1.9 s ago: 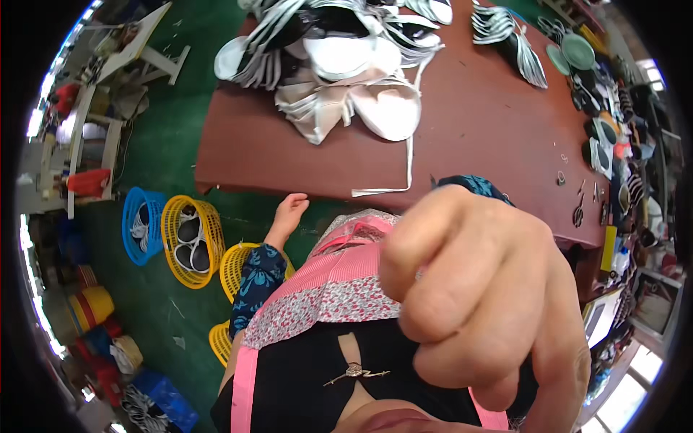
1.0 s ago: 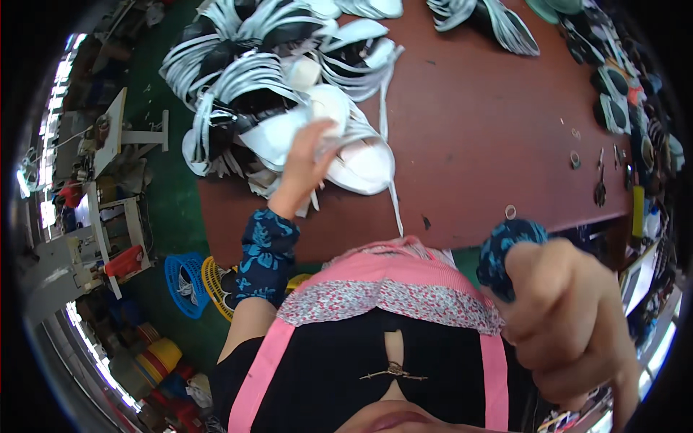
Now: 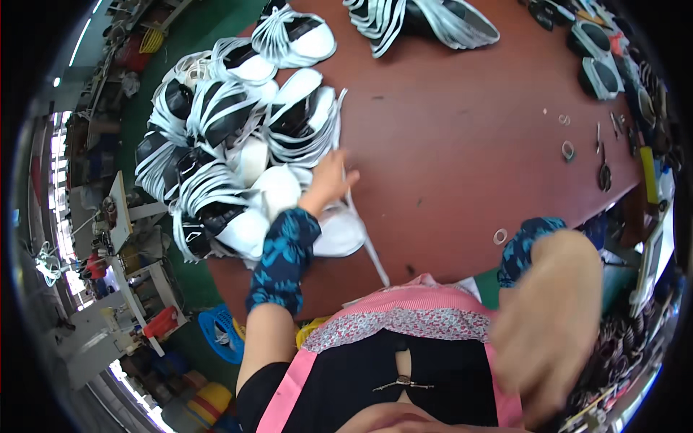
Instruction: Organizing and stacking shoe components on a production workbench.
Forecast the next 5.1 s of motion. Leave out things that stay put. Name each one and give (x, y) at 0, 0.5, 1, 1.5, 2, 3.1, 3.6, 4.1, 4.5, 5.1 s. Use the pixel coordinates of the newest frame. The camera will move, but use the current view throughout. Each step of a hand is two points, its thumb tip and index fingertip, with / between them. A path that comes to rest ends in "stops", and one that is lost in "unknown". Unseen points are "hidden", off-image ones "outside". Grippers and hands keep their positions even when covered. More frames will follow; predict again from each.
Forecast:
stack of black shoe uppers: (455, 22) (446, 11) (486, 134) (518, 216) (524, 230) (504, 218) stops
stack of black shoe uppers: (379, 19) (374, 0) (407, 110) (445, 208) (464, 225) (423, 225) (427, 221) (418, 229) (428, 231) (409, 236)
white fabric tie strip: hidden outside (473, 111) (510, 204) (533, 215) (463, 196) (463, 211) (451, 213) (503, 220) (587, 124)
pen: (598, 136) (598, 136) (598, 136) (598, 136) (598, 136) (598, 136) (550, 65) (598, 104) (599, 112) (599, 112)
left hand: (348, 177)/(337, 154) (448, 249)/(436, 236) (459, 194)/(443, 167) (498, 225)/(501, 217) (517, 237)/(512, 233) (470, 221)/(464, 213) (472, 227)/(460, 221) (461, 216)/(433, 220) (477, 236)/(446, 238) (443, 280)/(428, 269)
right hand: (551, 373)/(543, 373) (417, 20)/(434, 7) (491, 171)/(491, 157) (517, 257)/(516, 241) (527, 219)/(524, 223) (540, 176)/(533, 181) (527, 66)/(530, 74) (580, 99)/(577, 99) (518, 206)/(517, 215) (616, 139)/(626, 135)

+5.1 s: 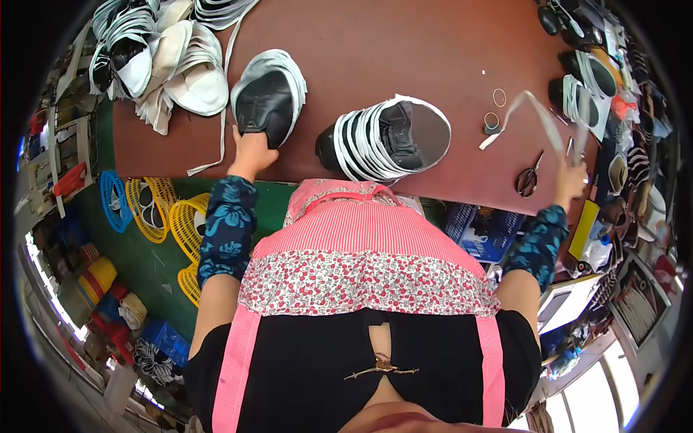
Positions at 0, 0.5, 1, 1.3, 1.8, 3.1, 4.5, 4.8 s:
stack of black shoe uppers: (383, 139) (388, 138) (388, 137) (376, 104) (364, 103) (367, 106) stops
white fabric tie strip: (541, 114) (453, 42) (420, 31) (459, 93) (391, 156) stops
small dark tool: (492, 129) (492, 129) (492, 129) (492, 129) (492, 129) (381, 108) (433, 116) (418, 128)
rubber band: (492, 120) (492, 120) (492, 120) (492, 120) (492, 120) (376, 102) (434, 167) (434, 167)
left hand: (275, 153)/(266, 135) (329, 123)/(342, 125) (333, 111)/(361, 115) (372, 171)/(382, 145) (387, 152)/(370, 144) (379, 140)/(375, 125) (338, 139)/(342, 149) (318, 165)/(318, 149)
right hand: (569, 155)/(585, 165) (368, 121)/(376, 131) (428, 73)/(434, 73) (482, 122)/(479, 124) (479, 152)/(469, 154) (385, 98)/(395, 103) (422, 110)/(423, 113) (409, 125)/(408, 123)

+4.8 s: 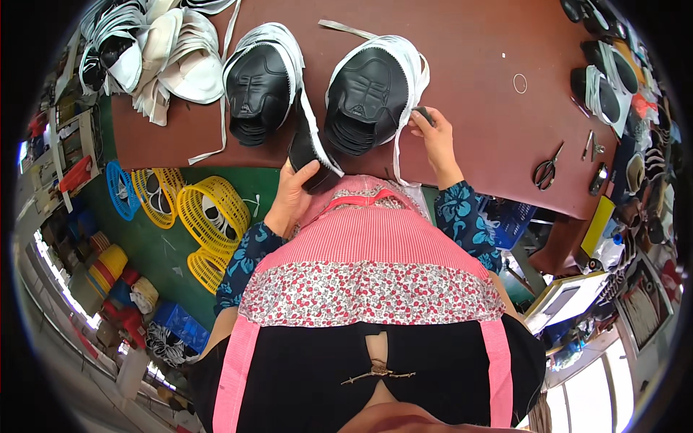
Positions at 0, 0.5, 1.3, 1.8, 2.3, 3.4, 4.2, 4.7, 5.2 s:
stack of black shoe uppers: (374, 92) (369, 99) (377, 90) (377, 90) (382, 85) (382, 81) (385, 78) (380, 83) (360, 87)
small dark tool: (424, 115) (405, 119) (416, 122) (422, 119) (422, 112) (416, 104) (420, 99) (429, 102) (395, 109)
left hand: (318, 162)/(317, 144) (370, 163)/(364, 152) (309, 157)/(308, 137) (319, 158)/(315, 140) (353, 168)/(345, 149) (331, 161)/(328, 137) (351, 163)/(346, 138) (297, 142)/(302, 121) (341, 159)/(332, 134)
right hand: (415, 112)/(414, 110) (400, 119)/(396, 118) (404, 117)/(405, 121) (406, 115)/(404, 113) (413, 107)/(415, 99) (403, 99)/(408, 99) (410, 91)/(412, 93) (421, 94)/(419, 88) (387, 98)/(382, 99)

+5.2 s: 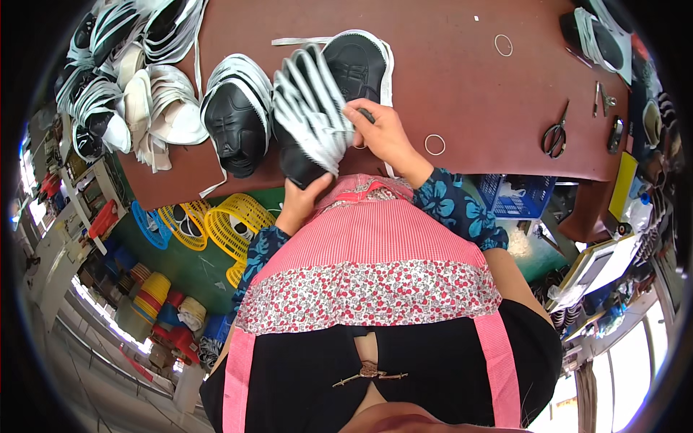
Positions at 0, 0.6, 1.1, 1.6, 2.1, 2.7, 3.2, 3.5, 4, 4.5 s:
stack of black shoe uppers: (330, 97) (345, 96) (335, 54) stops
stack of black shoe uppers: (237, 115) (237, 115) (237, 115) (251, 129) (268, 134) (274, 128) (254, 140) (266, 132) (271, 124) (273, 119)
small dark tool: (366, 115) (414, 96) (423, 110) (341, 148) (321, 146) (331, 133) (297, 158) (316, 135) (323, 130) (326, 124)
left hand: (325, 177)/(313, 152) (363, 160)/(353, 150) (304, 155)/(279, 144) (290, 163)/(275, 156) (237, 212)/(242, 200) (251, 219)/(254, 202) (253, 210)/(255, 194) (257, 216)/(256, 202) (235, 217)/(237, 198) (272, 212)/(261, 192)
right hand: (355, 106)/(352, 107) (403, 91)/(400, 87) (411, 103)/(407, 99) (326, 144)/(325, 139) (303, 143)/(309, 137) (313, 129)/(321, 125) (282, 158)/(285, 150) (299, 134)/(304, 131) (306, 127)/(310, 126) (311, 122)/(318, 120)

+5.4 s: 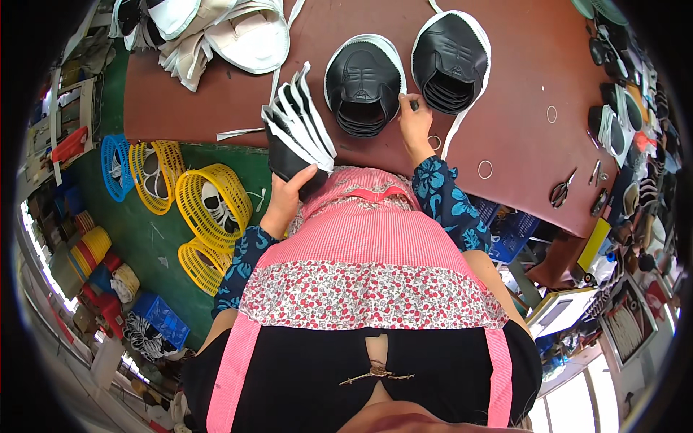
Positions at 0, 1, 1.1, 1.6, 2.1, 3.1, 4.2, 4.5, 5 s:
stack of black shoe uppers: (365, 84) (357, 88) (363, 88) (358, 91) (359, 89) (374, 86) (275, 107) (311, 122) (374, 125)
small dark tool: (414, 104) (341, 95) (349, 80) (339, 96) (410, 115) (424, 128) hidden hidden hidden
left hand: (311, 168)/(306, 146) (351, 106)/(359, 106) (352, 104)/(360, 104) (350, 108)/(357, 110) (376, 144)/(367, 132) (329, 137)/(327, 120) (297, 168)/(285, 164) (308, 175)/(313, 144) (333, 92)/(351, 106)
right hand: (401, 93)/(403, 99) (333, 100)/(350, 95) (335, 91)/(352, 86) (335, 100)/(350, 95) (398, 105)/(403, 109) (413, 120)/(410, 116) (437, 135)/(433, 130) (433, 140)/(427, 133) (364, 149)/(373, 131)

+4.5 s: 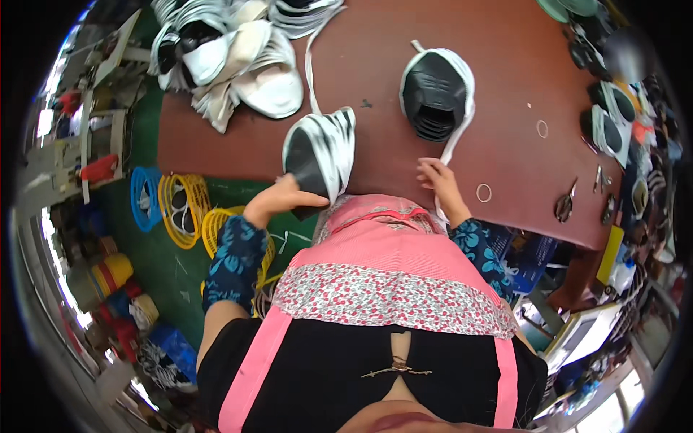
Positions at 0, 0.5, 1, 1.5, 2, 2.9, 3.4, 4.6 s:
stack of black shoe uppers: (436, 93) (436, 93) (443, 87) (431, 54) (369, 72) (369, 72) (369, 72) (384, 85)
stack of black shoe uppers: (319, 157) (375, 159) (380, 152) (380, 152) (380, 152) (383, 151) (372, 138) (372, 138)
white fabric tie strip: (458, 132) (458, 132) (484, 136) (504, 115) (430, 90) (387, 104) (388, 49) hidden
left hand: (316, 198)/(321, 174) (337, 131)/(353, 143) (447, 141)/(450, 124) (425, 49)/(431, 50) (321, 112)/(326, 122) (348, 127)/(362, 143) (318, 94)/(318, 104) (306, 79)/(337, 85)
right hand: (425, 165)/(420, 160) (362, 175)/(370, 161) (444, 163)/(443, 159) (449, 183)/(451, 187) (431, 138)/(429, 139) (375, 145)/(377, 136) (410, 100)/(405, 100) (356, 98)/(358, 100)

